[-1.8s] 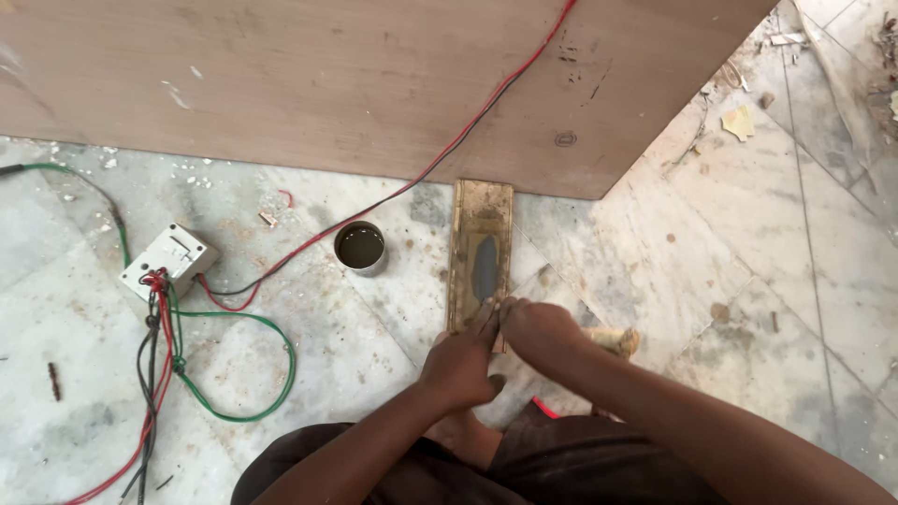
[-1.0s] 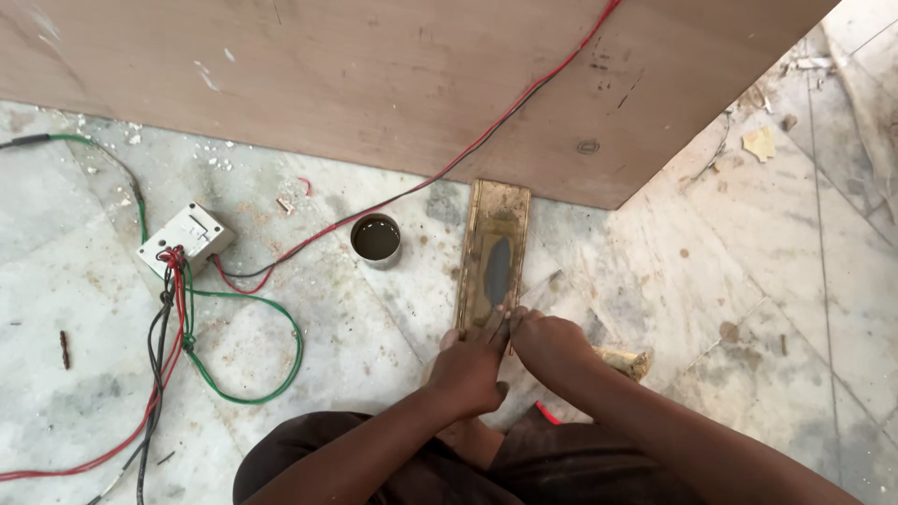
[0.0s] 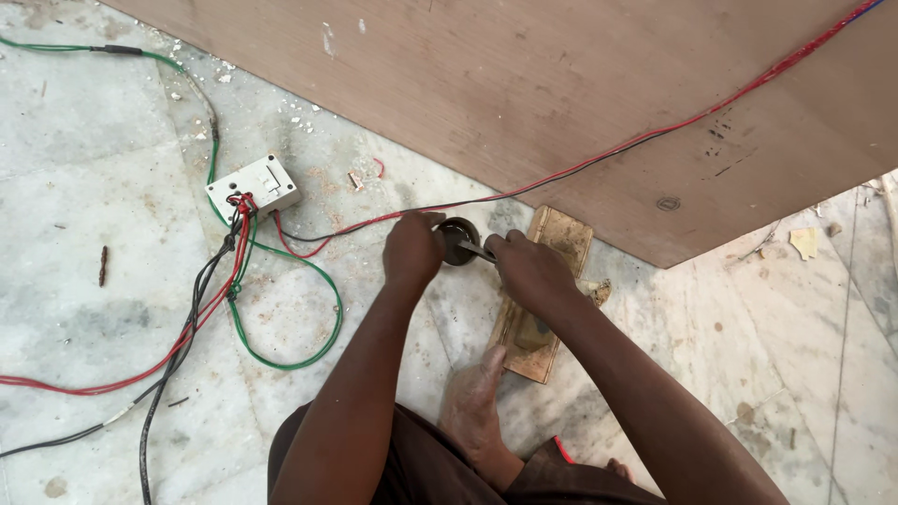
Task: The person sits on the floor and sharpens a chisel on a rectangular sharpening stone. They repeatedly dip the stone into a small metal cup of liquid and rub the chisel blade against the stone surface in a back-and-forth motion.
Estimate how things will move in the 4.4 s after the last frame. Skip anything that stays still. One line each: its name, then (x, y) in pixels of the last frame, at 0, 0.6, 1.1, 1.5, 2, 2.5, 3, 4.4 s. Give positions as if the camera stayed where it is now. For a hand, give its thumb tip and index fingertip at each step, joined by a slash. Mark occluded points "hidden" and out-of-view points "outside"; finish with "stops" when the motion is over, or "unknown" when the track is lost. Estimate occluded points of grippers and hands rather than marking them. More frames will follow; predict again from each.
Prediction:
steel chisel with pale handle: (529, 271) (522, 270) (629, 330) (638, 353) (622, 365) (631, 355) (624, 348) (616, 373)
left hand: (435, 233)/(440, 218) (447, 237)/(448, 225) (431, 228)/(429, 219) (445, 222)/(436, 203) (450, 227)/(443, 208) (564, 354)/(565, 324) (573, 385)/(562, 327) (533, 402)/(568, 336)
right hand: (506, 262)/(493, 253) (495, 262)/(486, 251) (602, 321)/(598, 301) (618, 341)/(609, 317) (601, 351)/(591, 323) (598, 341)/(593, 327) (597, 342)/(591, 338) (588, 361)/(585, 349)

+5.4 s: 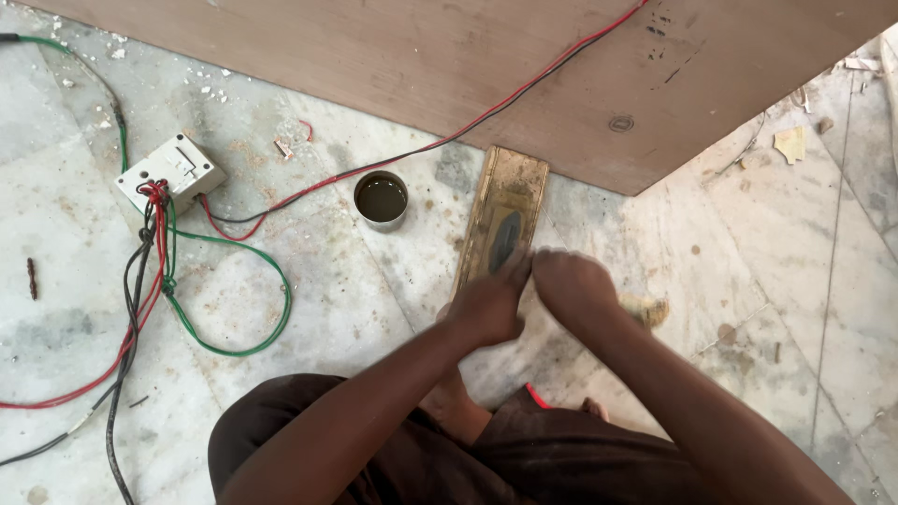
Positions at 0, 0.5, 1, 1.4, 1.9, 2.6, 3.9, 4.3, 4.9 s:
steel chisel with pale handle: (581, 285) (582, 317) (577, 273) (579, 273) (576, 292) (578, 267) (567, 304) (574, 303) (576, 282)
left hand: (510, 322)/(523, 251) (503, 347)/(525, 276) (498, 304)/(519, 241) (501, 309)/(520, 249) (500, 326)/(519, 263) (506, 292)/(520, 237) (512, 348)/(530, 303) (505, 341)/(517, 289) (513, 319)/(518, 262)
right hand: (549, 273)/(551, 270) (547, 312)/(549, 301) (548, 265)/(549, 260) (545, 269)/(546, 264) (539, 281)/(538, 279) (549, 263)/(547, 258) (541, 299)/(534, 279) (544, 296)/(536, 277) (547, 276)/(533, 256)

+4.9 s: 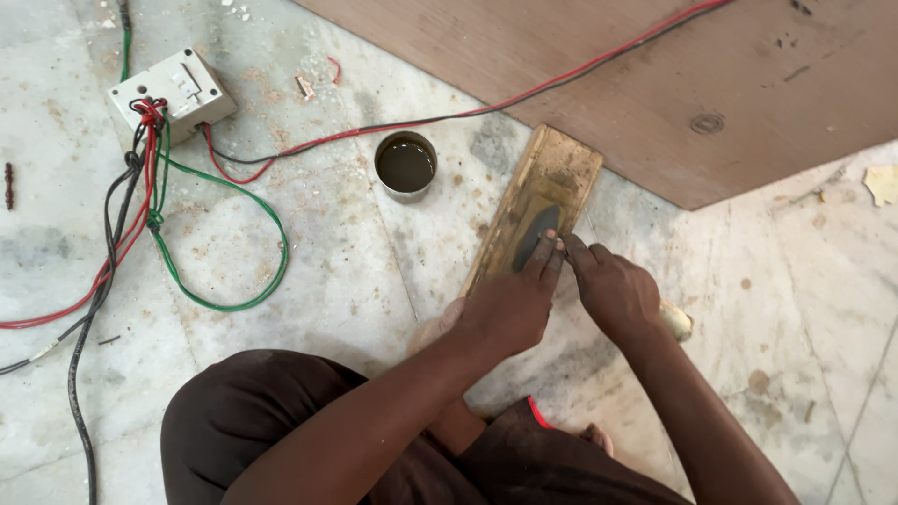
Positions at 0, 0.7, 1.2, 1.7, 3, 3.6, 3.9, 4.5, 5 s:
steel chisel with pale handle: (615, 282) (614, 290) (620, 267) (617, 296) (614, 310) (625, 268) (615, 285) (612, 288) (610, 312)
left hand: (535, 308)/(554, 247) (555, 318)/(559, 248) (563, 295)/(560, 229) (543, 322)/(552, 258) (530, 333)/(554, 270) (554, 294)/(567, 230) (548, 311)/(556, 248) (543, 316)/(559, 247) (533, 349)/(548, 278)
right hand: (582, 268)/(571, 243) (586, 275)/(568, 253) (585, 250)/(578, 230) (577, 276)/(568, 256) (574, 287)/(582, 286) (585, 244)/(588, 237) (576, 260)/(580, 255) (574, 264)/(575, 265) (572, 289)/(572, 284)

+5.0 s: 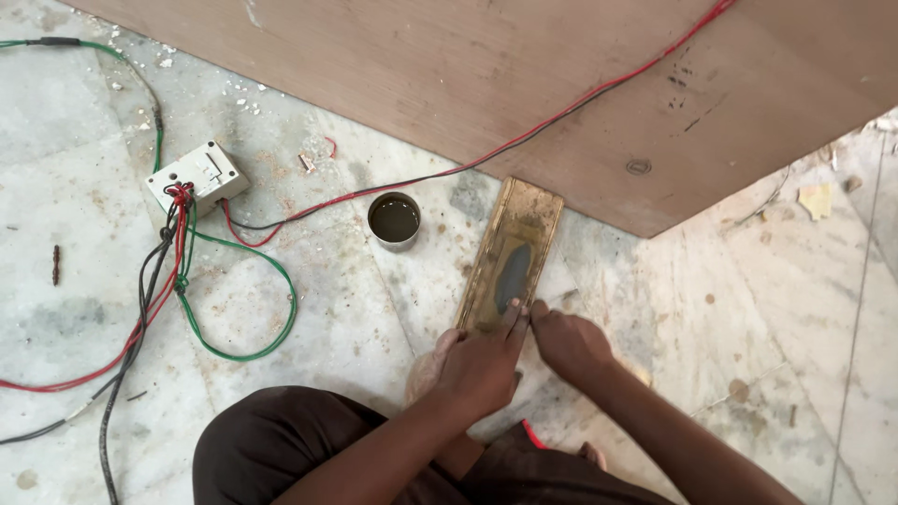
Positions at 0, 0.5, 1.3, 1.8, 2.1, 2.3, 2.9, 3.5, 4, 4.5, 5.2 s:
steel chisel with pale handle: (578, 341) (586, 312) (586, 298) (586, 304) (588, 308) (584, 336) (588, 304) (577, 346) (631, 262) (601, 329) (590, 332)
left hand: (512, 381)/(518, 314) (522, 344)/(527, 282) (528, 333)/(531, 264) (535, 337)/(530, 270) (522, 338)/(530, 277) (521, 374)/(526, 303) (526, 326)/(532, 268) (519, 373)/(520, 307) (525, 264)/(517, 220) (545, 364)/(539, 325) (538, 368)/(528, 306)
right hand: (543, 324)/(544, 319) (551, 291)/(552, 286) (551, 280)/(554, 274) (551, 285)/(551, 277) (553, 287)/(554, 280) (547, 315)/(546, 307) (550, 280)/(552, 275) (541, 317)/(541, 313) (597, 243)/(614, 231) (552, 304)/(563, 305) (553, 316)/(556, 317)

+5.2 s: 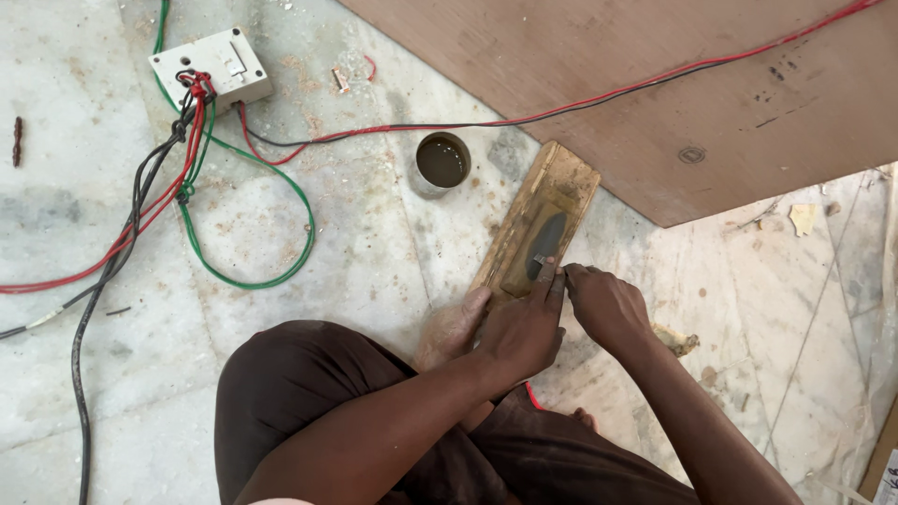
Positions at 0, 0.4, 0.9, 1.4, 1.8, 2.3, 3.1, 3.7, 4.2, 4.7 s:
steel chisel with pale handle: (612, 304) (618, 306) (618, 306) (613, 303) (618, 298) (627, 281) (625, 274) (617, 287) (619, 275) (616, 311)
left hand: (557, 335)/(553, 272) (554, 330)/(553, 272) (537, 322)/(553, 266) (543, 328)/(549, 262) (545, 329)/(558, 262) (545, 307)/(567, 244) (552, 303)/(571, 238) (538, 312)/(563, 250) (550, 290)/(568, 240) (544, 334)/(568, 266)
right hand: (574, 286)/(573, 287) (581, 290)/(578, 285) (579, 290)/(573, 275) (576, 289)/(577, 279) (580, 284)/(579, 277) (588, 265)/(587, 260) (587, 257)/(588, 254) (579, 272)/(578, 265) (583, 257)/(584, 253) (575, 294)/(577, 286)

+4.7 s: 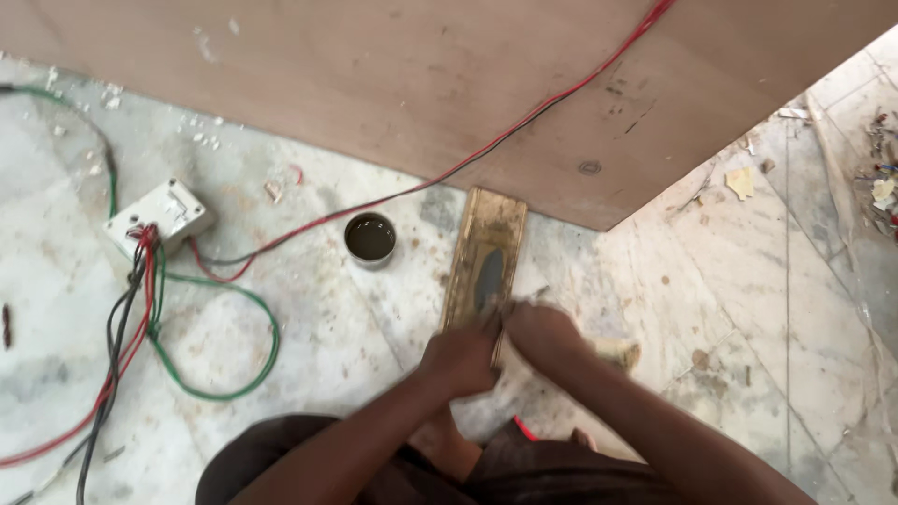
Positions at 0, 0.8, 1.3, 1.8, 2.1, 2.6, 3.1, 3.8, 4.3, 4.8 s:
steel chisel with pale handle: (558, 330) (560, 335) (559, 311) (573, 289) (558, 299) (550, 322) (547, 319) (546, 292) (541, 282) (547, 324)
left hand: (495, 373)/(500, 302) (502, 388)/(502, 307) (507, 360)/(503, 287) (452, 298)/(446, 282) (465, 302)/(461, 285) (502, 358)/(507, 305) (501, 351)/(495, 300) (495, 323)/(491, 275) (500, 315)/(492, 266) (493, 364)/(489, 307)
right hand: (520, 324)/(522, 316) (517, 322)/(518, 314) (522, 303)/(522, 294) (550, 250)/(548, 257) (536, 281)/(540, 277) (521, 308)/(524, 303) (513, 306)/(524, 306) (514, 280)/(520, 284) (512, 268)/(519, 275) (511, 306)/(516, 305)

